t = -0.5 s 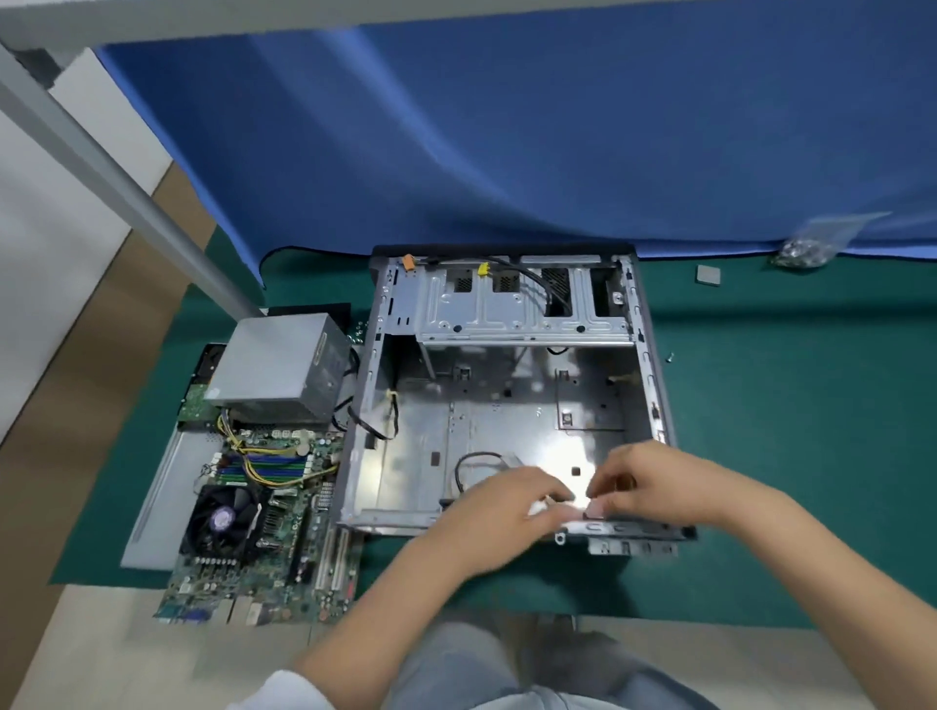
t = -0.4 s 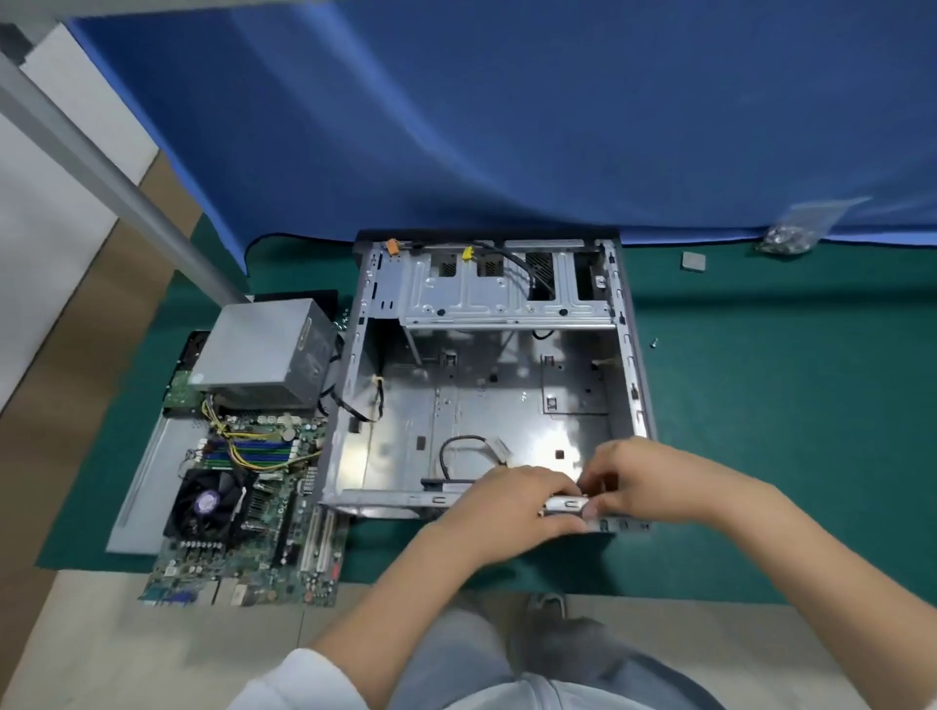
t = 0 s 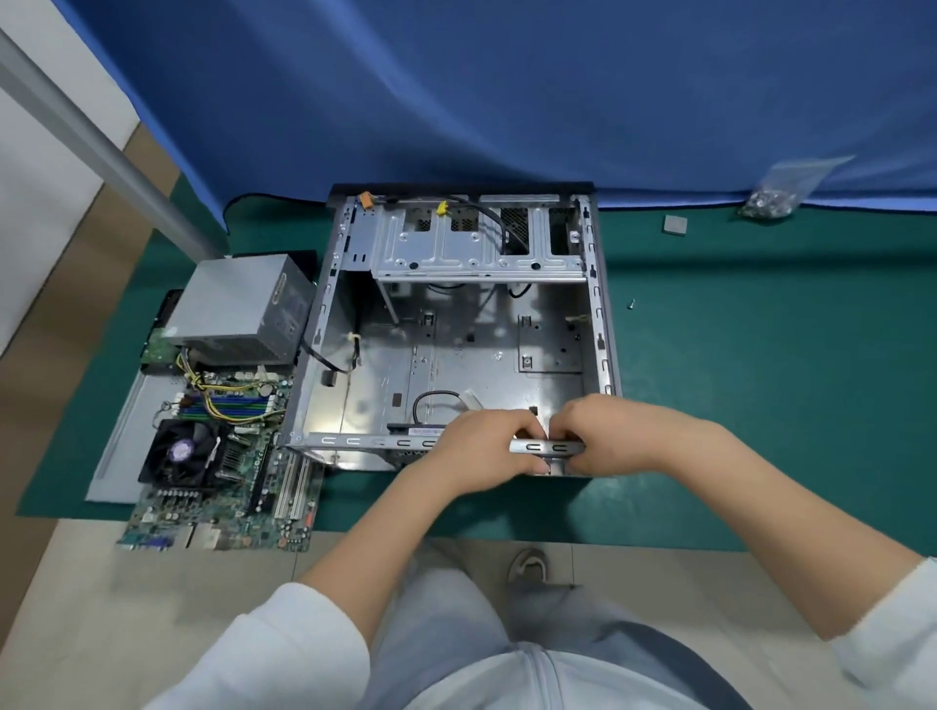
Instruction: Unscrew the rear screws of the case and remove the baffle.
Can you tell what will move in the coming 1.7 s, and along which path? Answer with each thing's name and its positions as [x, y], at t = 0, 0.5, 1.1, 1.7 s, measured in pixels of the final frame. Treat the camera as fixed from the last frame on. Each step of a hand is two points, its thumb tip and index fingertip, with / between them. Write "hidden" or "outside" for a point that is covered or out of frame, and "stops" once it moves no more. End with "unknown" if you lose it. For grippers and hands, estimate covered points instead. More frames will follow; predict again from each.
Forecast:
metal expansion slot retaining bracket: [565, 467] [568, 470] [572, 492] [549, 455]
left hand: [548, 464]/[542, 438] [552, 465]/[543, 442] [549, 493]/[538, 436] [531, 462]/[518, 417]
right hand: [572, 462]/[569, 455] [568, 457]/[568, 458] [567, 486]/[554, 447] [527, 484]/[541, 436]

